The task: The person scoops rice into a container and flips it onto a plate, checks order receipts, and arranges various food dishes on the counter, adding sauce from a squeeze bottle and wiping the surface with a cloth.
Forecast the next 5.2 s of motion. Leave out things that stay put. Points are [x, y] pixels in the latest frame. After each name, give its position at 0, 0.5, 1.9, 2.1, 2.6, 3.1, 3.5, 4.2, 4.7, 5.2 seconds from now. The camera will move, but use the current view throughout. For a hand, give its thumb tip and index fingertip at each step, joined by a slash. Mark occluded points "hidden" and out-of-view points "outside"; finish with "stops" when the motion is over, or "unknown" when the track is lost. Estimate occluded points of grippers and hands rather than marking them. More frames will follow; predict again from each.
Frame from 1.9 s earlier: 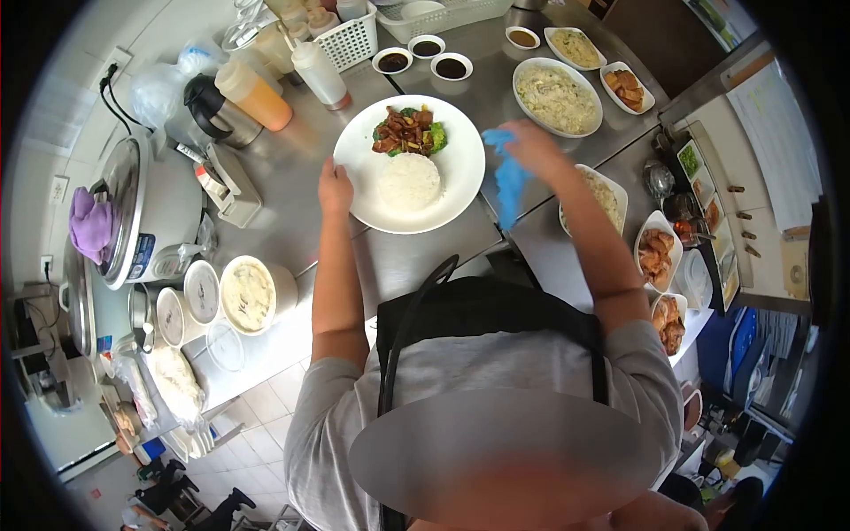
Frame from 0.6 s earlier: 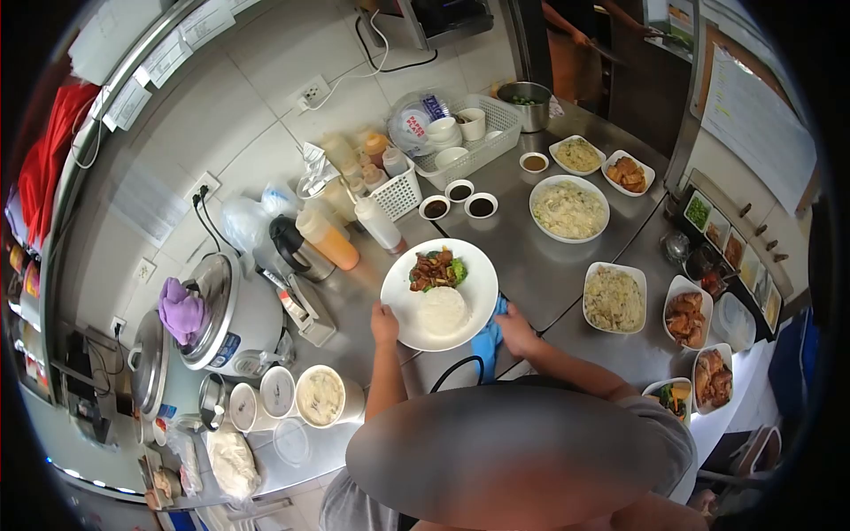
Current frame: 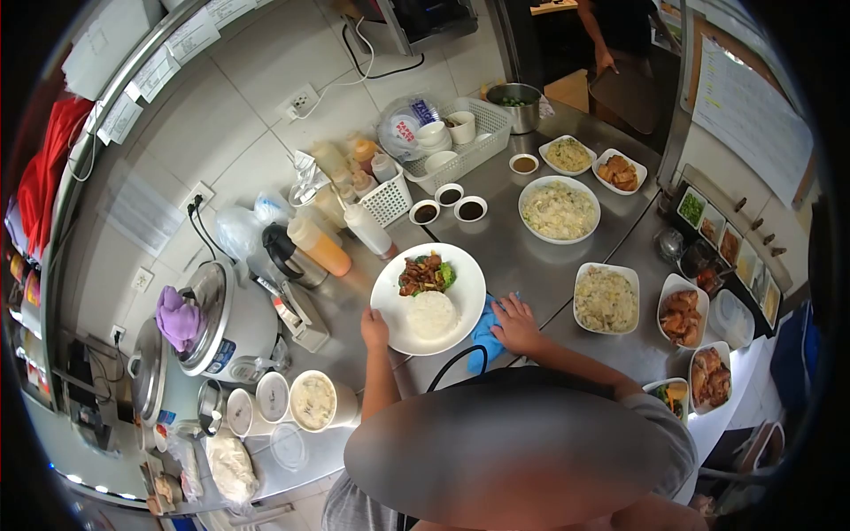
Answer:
blue cloth: [485, 337] [499, 321] stops
paper order receipt: hidden hidden hidden hidden [301, 98] [266, 167] [279, 149] [302, 164] [299, 167] [307, 166]
left hand: [374, 310]/[369, 306] [367, 271]/[349, 263] outside outside [285, 106]/[284, 92] [265, 186]/[265, 168] [273, 157]/[275, 155] [307, 176]/[298, 174] [319, 174]/[304, 178] [301, 109]/[299, 119]
right hand: [494, 330]/[496, 304] [515, 293]/[518, 275] [524, 306]/[525, 298] [525, 303]/[527, 299] [527, 293]/[525, 290] [514, 310]/[515, 302] stops

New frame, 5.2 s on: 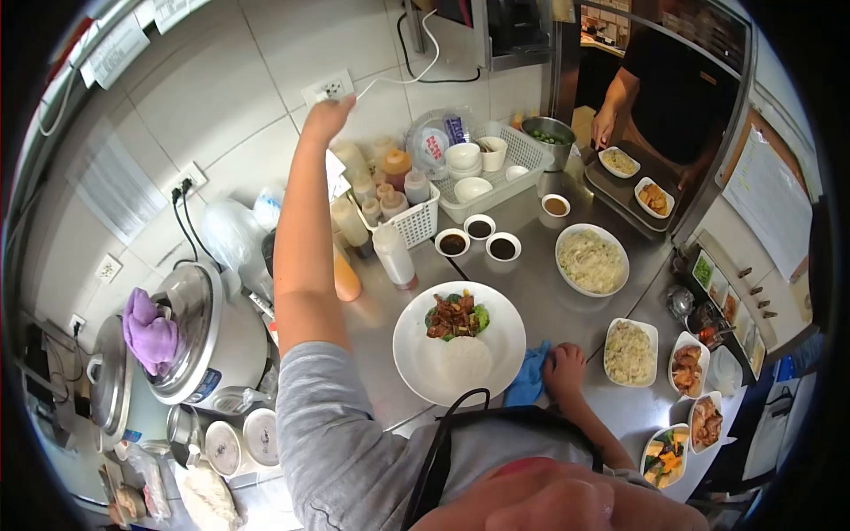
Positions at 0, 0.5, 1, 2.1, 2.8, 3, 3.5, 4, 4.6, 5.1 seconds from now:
left hand: [354, 97]/[342, 109] outside outside outside outside outside [653, 262]/[648, 259] [639, 425]/[640, 414] [605, 372]/[596, 371] [599, 357]/[602, 356]
right hand: [551, 362]/[554, 354] [563, 348]/[564, 346] [560, 350]/[562, 346] [561, 348]/[562, 344] [563, 345]/[564, 343] [561, 346]/[563, 344] [564, 344]/[565, 345] [566, 345]/[566, 345] [606, 425]/[603, 421] [556, 401]/[560, 386]

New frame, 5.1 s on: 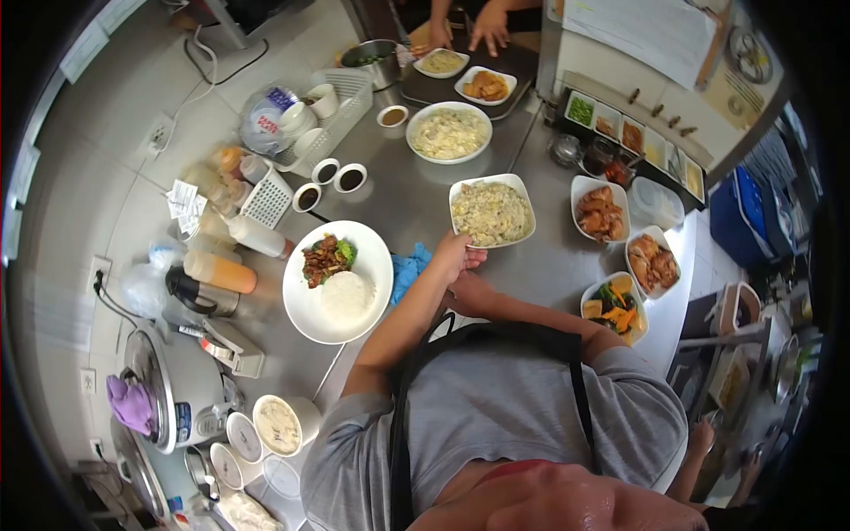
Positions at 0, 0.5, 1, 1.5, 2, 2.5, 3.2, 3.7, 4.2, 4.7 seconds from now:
blue cloth: [409, 271] [409, 271] [409, 271] [409, 271] [532, 256] [529, 242] [538, 252] [502, 264] [487, 294] [520, 251]
square bowl of fried rice: [491, 211] [428, 233] [435, 243] [430, 237] [444, 248] [459, 263] [447, 245] [453, 239] [471, 245] [443, 228]
large round bowl of fried rice: [449, 133] [449, 133] [468, 149] [513, 166] stops
left hand: [469, 238]/[476, 236] [413, 269]/[420, 259] [423, 277]/[429, 271] [420, 270]/[428, 262] [424, 274]/[426, 268] [436, 284]/[443, 280] [449, 280]/[457, 282] [419, 250]/[430, 254] [425, 253]/[438, 255] [417, 249]/[418, 243]
right hand: [448, 298]/[448, 282] [479, 215]/[477, 205] [481, 186]/[486, 176] [493, 167]/[495, 168] [524, 234]/[529, 229] [487, 231]/[488, 223] [499, 249]/[499, 229] [491, 228]/[490, 222] [460, 243]/[441, 245] [511, 241]/[513, 224]

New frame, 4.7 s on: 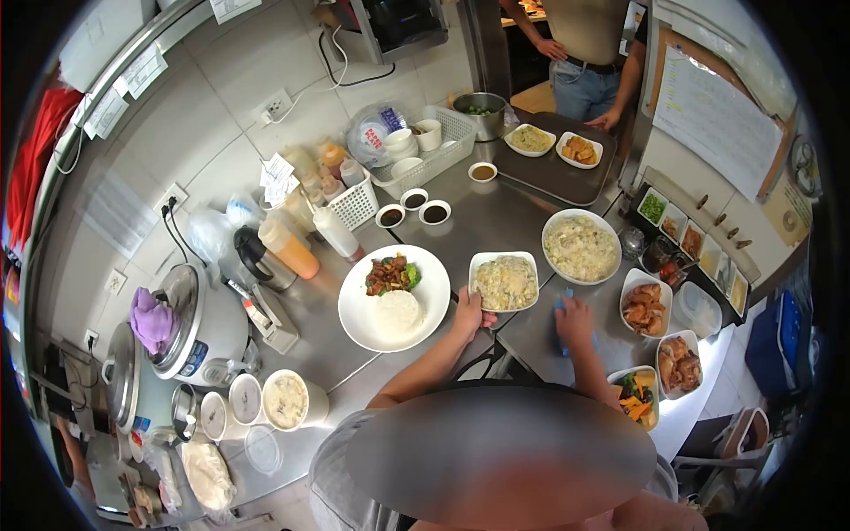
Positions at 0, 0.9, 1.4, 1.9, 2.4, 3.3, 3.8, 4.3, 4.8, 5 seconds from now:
blue cloth: [564, 323] [562, 327] [562, 330] [606, 241] [569, 227] [532, 313] [474, 264] [488, 281] stops
square bowl of fried rice: [505, 281] [502, 223] [503, 208] stops
large round bowl of fried rice: [580, 247] [572, 254] [561, 246] [556, 251] [548, 265] [553, 250] stops
left hand: [477, 292]/[479, 288] [505, 244]/[497, 238] [512, 239]/[520, 248] [520, 249]/[520, 254] [509, 250]/[509, 254] [522, 257]/[526, 269] [469, 331]/[467, 318] [187, 408]/[179, 406] [160, 421]/[165, 427] [182, 436]/[187, 438]
right hand: [560, 310]/[566, 296] [578, 285]/[571, 286] [569, 297]/[584, 287] [606, 244]/[610, 236] [569, 228]/[571, 226] [549, 283]/[539, 289] [475, 277]/[475, 254] [488, 304]/[492, 287] [382, 355]/[379, 339] [385, 367]/[386, 352]

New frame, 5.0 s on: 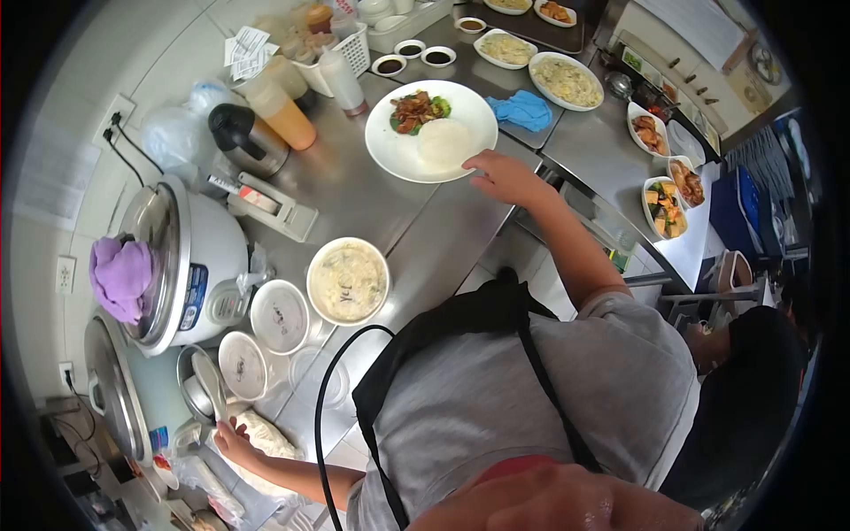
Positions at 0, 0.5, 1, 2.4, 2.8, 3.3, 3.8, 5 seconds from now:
large round bowl of fried rice: [566, 81] [566, 81] [566, 81] [580, 82] [583, 85] [584, 84] [577, 79] [573, 74]
white rice paddle: [209, 382] [296, 176] [609, 54] [585, 78] [593, 87] [611, 84] [592, 65] [527, 36]
left hand: [217, 420]/[223, 419] [345, 273]/[347, 255] [562, 90]/[556, 94] [562, 94]/[565, 108] [570, 105]/[577, 117] [571, 103]/[576, 117] [549, 84]/[547, 100] [496, 65]/[500, 67]
right hand: [476, 182]/[469, 167] [487, 146]/[468, 139] [614, 76]/[610, 80] [600, 107]/[596, 88] [604, 121]/[603, 101] [613, 108]/[617, 97] [613, 82]/[605, 74] [538, 56]/[538, 46]

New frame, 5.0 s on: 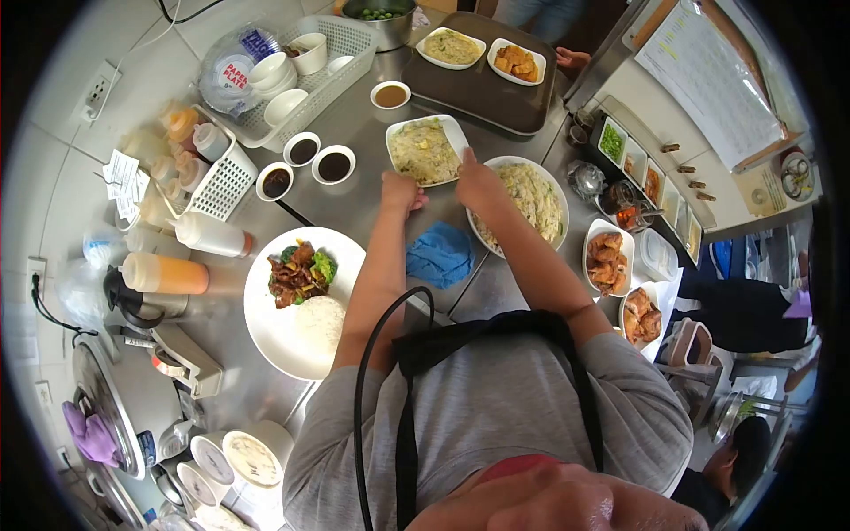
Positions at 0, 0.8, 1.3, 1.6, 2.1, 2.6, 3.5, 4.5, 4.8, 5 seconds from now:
white rice paddle: [456, 138] [436, 132] [445, 124] [437, 122] [532, 195] [537, 191] [163, 522] [174, 490] stops
left hand: [408, 181]/[414, 182] [402, 174]/[396, 170] [397, 170]/[393, 165] [397, 165]/[394, 161] [390, 151]/[394, 150] [388, 151]/[383, 156] [200, 530]/[193, 526] [287, 523]/[289, 517] [334, 495]/[323, 488] [328, 482]/[310, 476]
right hand: [466, 176]/[472, 152] [465, 151]/[451, 135] [473, 141]/[464, 132] [475, 144]/[452, 122] [528, 239]/[533, 229] [534, 227]/[535, 230] [382, 336]/[371, 309] [417, 404]/[421, 400] [464, 381]/[462, 374] [476, 383]/[473, 373]

